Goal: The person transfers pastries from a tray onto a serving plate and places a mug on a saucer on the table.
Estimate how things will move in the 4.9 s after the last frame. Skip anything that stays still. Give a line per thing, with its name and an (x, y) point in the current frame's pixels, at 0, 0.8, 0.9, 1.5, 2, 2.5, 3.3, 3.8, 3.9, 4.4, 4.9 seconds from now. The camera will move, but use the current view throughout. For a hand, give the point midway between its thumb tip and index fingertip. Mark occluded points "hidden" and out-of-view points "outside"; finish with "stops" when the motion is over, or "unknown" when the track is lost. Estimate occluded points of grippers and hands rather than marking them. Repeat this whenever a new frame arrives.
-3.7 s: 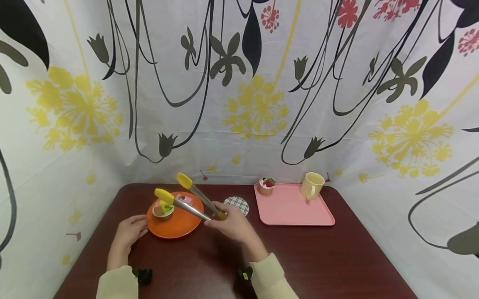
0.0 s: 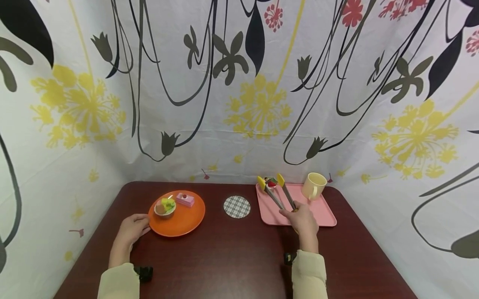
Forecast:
metal tongs with yellow tips: (284, 202) (282, 204) (282, 204) (284, 203) (283, 202) (282, 198) (273, 195) (264, 196) (261, 196) (247, 201) (231, 206)
pink strawberry cupcake: (269, 184) (269, 184) (270, 185) (271, 185) (270, 182) (269, 177) (255, 174) (244, 176) (241, 177) (222, 182) (207, 191)
right hand: (289, 211) (286, 214) (286, 214) (288, 211) (288, 208) (289, 205) (280, 201) (272, 204) (269, 204) (253, 208) (241, 212)

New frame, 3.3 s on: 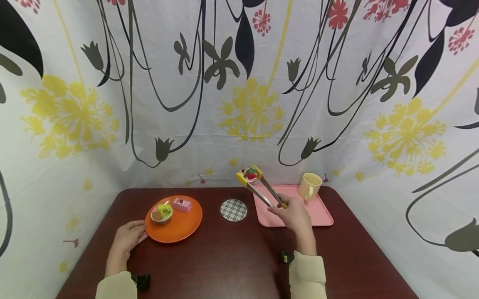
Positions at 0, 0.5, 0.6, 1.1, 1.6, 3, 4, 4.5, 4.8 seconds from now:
metal tongs with yellow tips: (269, 196) (260, 198) (257, 198) (242, 203) (226, 209) (211, 221) (210, 221) (214, 215) (220, 210)
pink strawberry cupcake: (250, 176) (239, 179) (236, 180) (217, 186) (202, 195) (184, 212) (183, 213) stops
right hand: (276, 202) (267, 205) (265, 205) (248, 211) (237, 215) (221, 226) (221, 225) (224, 221) (231, 217)

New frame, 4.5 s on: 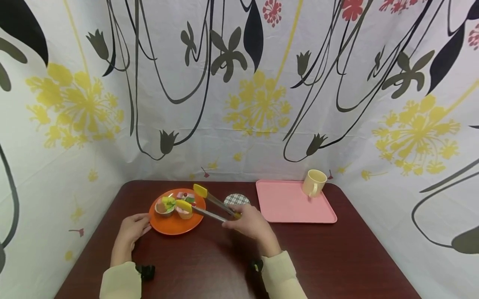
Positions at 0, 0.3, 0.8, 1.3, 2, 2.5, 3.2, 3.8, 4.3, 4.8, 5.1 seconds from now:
metal tongs with yellow tips: (218, 210) (223, 206) (249, 224) (297, 232) (337, 241) (351, 246) (346, 253) (349, 254) (349, 256) (353, 260) (353, 260)
right hand: (228, 216) (235, 213) (255, 223) (294, 234) (334, 248) (351, 258) (350, 263) stops

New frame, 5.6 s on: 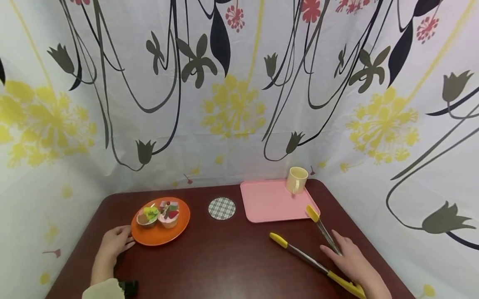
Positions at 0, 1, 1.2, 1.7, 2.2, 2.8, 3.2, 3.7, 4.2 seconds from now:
left hand: (134, 225) (203, 198) (210, 198) (213, 201) (210, 207) stops
right hand: (331, 237) (310, 196) (311, 191) (310, 188) (305, 188) (303, 186) (302, 184) stops

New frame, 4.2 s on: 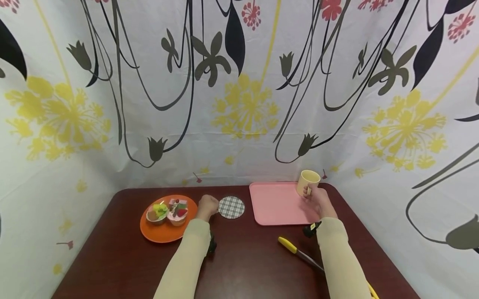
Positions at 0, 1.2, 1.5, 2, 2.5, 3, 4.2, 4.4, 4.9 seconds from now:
pale yellow mug: (308, 184) (297, 179) (292, 177) (282, 176) (272, 175) (258, 179) (232, 194) stops
right hand: (311, 186) (303, 184) (299, 182) (290, 181) (281, 183) (269, 189) (243, 204) (242, 206) (241, 207)

